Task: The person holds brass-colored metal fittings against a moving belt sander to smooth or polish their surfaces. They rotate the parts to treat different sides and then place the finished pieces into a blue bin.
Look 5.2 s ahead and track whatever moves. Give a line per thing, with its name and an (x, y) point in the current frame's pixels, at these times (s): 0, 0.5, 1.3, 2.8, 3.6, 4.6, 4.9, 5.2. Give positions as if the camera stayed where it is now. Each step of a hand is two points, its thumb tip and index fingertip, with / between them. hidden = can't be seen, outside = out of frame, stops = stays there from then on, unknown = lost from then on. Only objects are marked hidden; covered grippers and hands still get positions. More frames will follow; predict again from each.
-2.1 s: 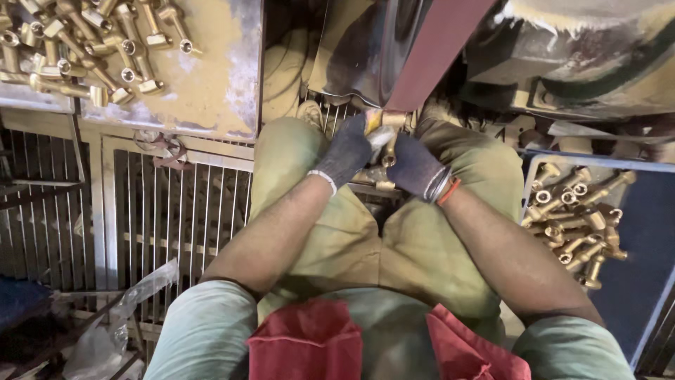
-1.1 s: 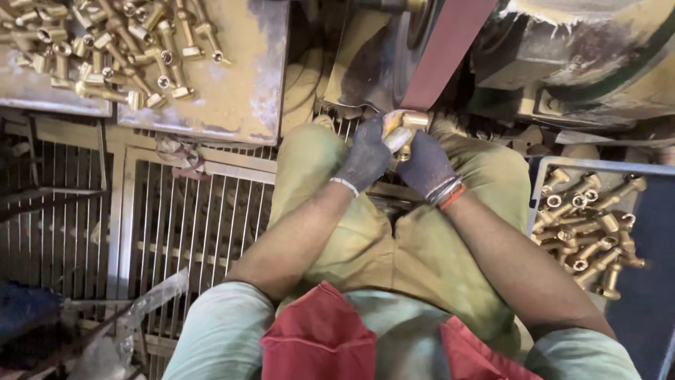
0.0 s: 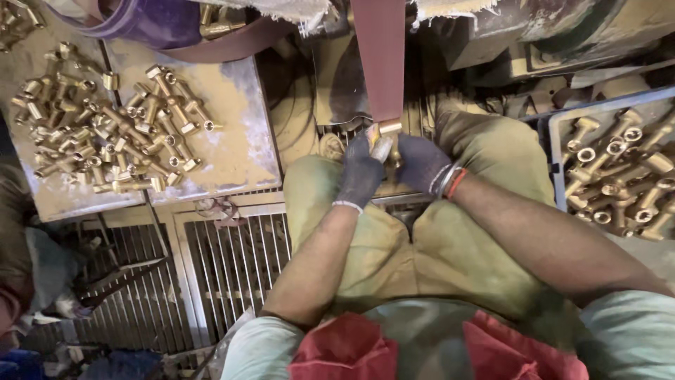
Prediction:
brass pipe fitting: (392, 146) (393, 154) (416, 208) (385, 154) (387, 170) (389, 148) (387, 162) (382, 170)
left hand: (386, 137)/(381, 123) (391, 160)/(394, 141) (433, 233)/(425, 186) (387, 128)/(383, 129) (382, 152)/(386, 146) (380, 141)/(376, 126) (383, 142)/(385, 135) (375, 137)/(381, 138)
right hand: (391, 167)/(386, 149) (390, 160)/(398, 168) (422, 220)/(420, 188) (384, 163)/(384, 152) (367, 193)/(363, 170) (379, 169)/(377, 157) (371, 189)/(367, 166) (384, 185)/(371, 168)

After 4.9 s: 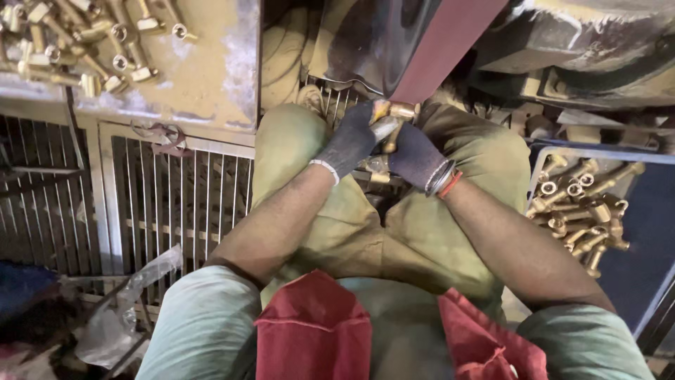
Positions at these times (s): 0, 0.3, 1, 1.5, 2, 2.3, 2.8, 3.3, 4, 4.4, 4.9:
brass pipe fitting: (391, 141) (380, 147) (395, 131) (396, 146) (405, 131) (402, 134) (386, 136) (395, 132) (389, 136) (400, 131) (392, 146)
left hand: (392, 120)/(394, 112) (381, 112)/(385, 114) (387, 119)/(383, 103) (395, 116)/(393, 106) (418, 141)/(410, 117) (404, 124)/(411, 104) (386, 113)/(390, 114) (402, 107)/(400, 104) (384, 113)/(387, 114) (395, 103)/(400, 96) (395, 111)/(398, 108)
right hand: (370, 165)/(371, 140) (379, 164)/(373, 143) (383, 151)/(379, 140) (387, 156)/(382, 136) (392, 152)/(389, 139) (391, 146)/(393, 126) (378, 154)/(375, 151) (380, 147)/(385, 133) (389, 153)/(385, 146) (392, 141)/(386, 133) (380, 161)/(384, 145)

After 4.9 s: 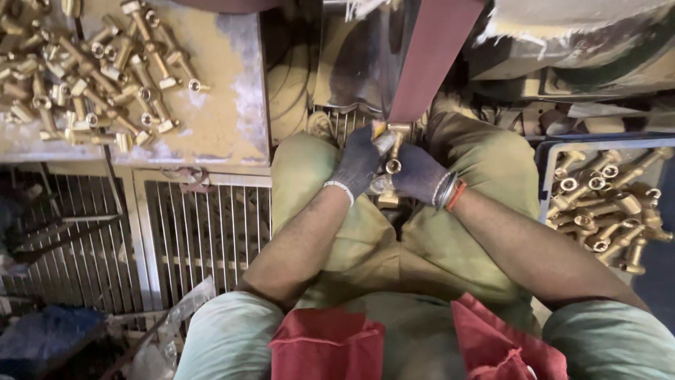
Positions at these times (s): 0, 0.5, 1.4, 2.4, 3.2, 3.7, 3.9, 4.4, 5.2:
brass pipe fitting: (393, 165) (395, 162) (486, 217) (424, 115) (427, 125) (475, 193) (484, 177) (422, 116) (424, 110)
left hand: (392, 132)/(395, 128) (399, 133)/(396, 129) (425, 227)/(433, 187) (395, 134)/(399, 133) (397, 128)/(400, 129) (411, 217)/(406, 182) (413, 183)/(427, 177) (395, 138)/(396, 137) (393, 119)/(394, 117)
right hand: (383, 180)/(385, 165) (379, 180)/(386, 169) (499, 199)/(478, 180) (427, 96)/(412, 112) (441, 107)/(422, 111) (442, 194)/(451, 178) (472, 178)/(452, 166) (420, 101)/(416, 113) (421, 92)/(414, 99)

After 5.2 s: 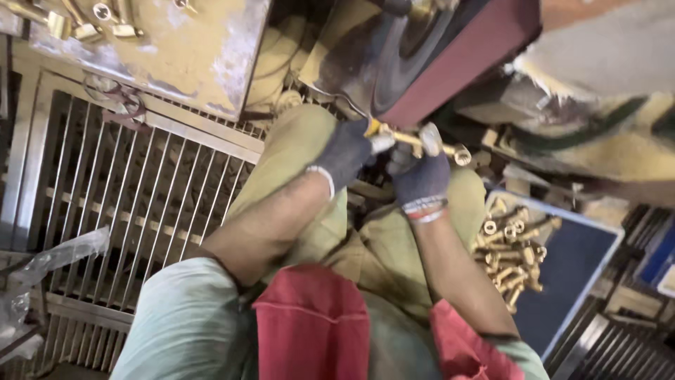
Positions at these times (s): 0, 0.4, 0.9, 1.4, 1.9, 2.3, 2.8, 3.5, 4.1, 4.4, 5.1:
brass pipe fitting: (420, 142) (439, 201) (431, 233) (395, 181) (391, 168) (407, 245) (499, 227) (421, 145) (417, 159) (466, 212) (426, 149)
left hand: (387, 140)/(388, 138) (388, 229)/(394, 197) (422, 250)/(434, 220) (397, 165)/(399, 157) (390, 140)/(390, 142) (401, 238)/(424, 209) (426, 227)/(448, 189) (392, 148)/(390, 150) (393, 154)/(393, 155) (412, 221)/(412, 187) (392, 163)/(391, 159)
right hand: (424, 126)/(415, 129) (432, 214)/(421, 204) (395, 257)/(399, 237) (378, 200)/(378, 181) (396, 173)/(387, 169) (401, 291)/(388, 267) (485, 241)/(471, 217) (428, 127)/(419, 142) (411, 157)/(411, 153) (474, 215)/(452, 200) (443, 134)/(412, 150)

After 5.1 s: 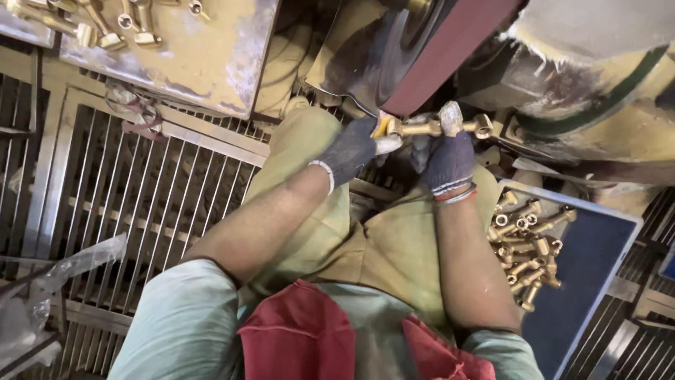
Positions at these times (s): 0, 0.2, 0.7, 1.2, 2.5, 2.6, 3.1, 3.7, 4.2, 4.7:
brass pipe fitting: (435, 128) (431, 127) (422, 127) (455, 162) hidden hidden (183, 28) stops
brass pipe fitting: hidden hidden hidden hidden hidden hidden outside (425, 213) (422, 157) (398, 157)
left hand: (399, 143)/(398, 140) (398, 136)/(398, 135) (391, 122)/(393, 120) (404, 167)/(417, 138) (251, 114)/(268, 103) (254, 110)/(269, 94) (278, 108)/(297, 105) (422, 194)/(431, 163) (428, 149)/(434, 127) (404, 131)/(403, 129)
right hand: (451, 109)/(420, 128) (440, 103)/(423, 118) (438, 101)/(418, 119) (482, 163)/(443, 149) (531, 241)/(551, 237) (538, 240)/(556, 236) outside (417, 232)/(433, 198) (398, 172)/(402, 151) (387, 165)/(387, 144)

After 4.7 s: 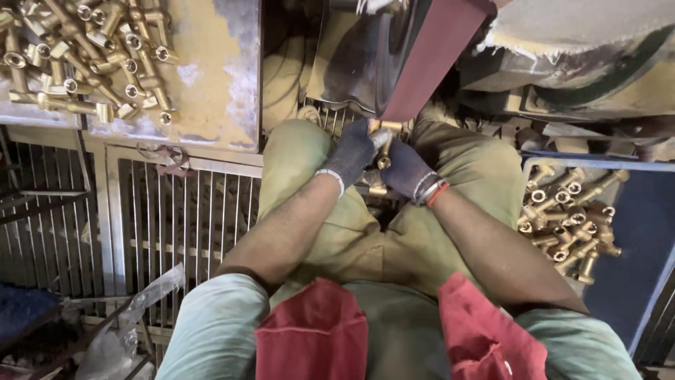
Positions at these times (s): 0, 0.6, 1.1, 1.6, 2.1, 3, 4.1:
brass pipe fitting: (384, 158) (393, 161) (372, 160) (374, 148) (374, 157) (370, 162) (384, 152)
left hand: (385, 131)/(385, 129) (382, 162)/(391, 131) (373, 130)/(377, 126) (368, 124)/(372, 121) (377, 139)/(383, 133) (369, 135)/(368, 130) (399, 163)/(392, 141)
right hand: (373, 169)/(371, 147) (390, 174)/(387, 156) (354, 181)/(353, 163) (358, 160)/(353, 155) (356, 173)/(357, 148) (356, 173)/(354, 154) (378, 181)/(374, 147)

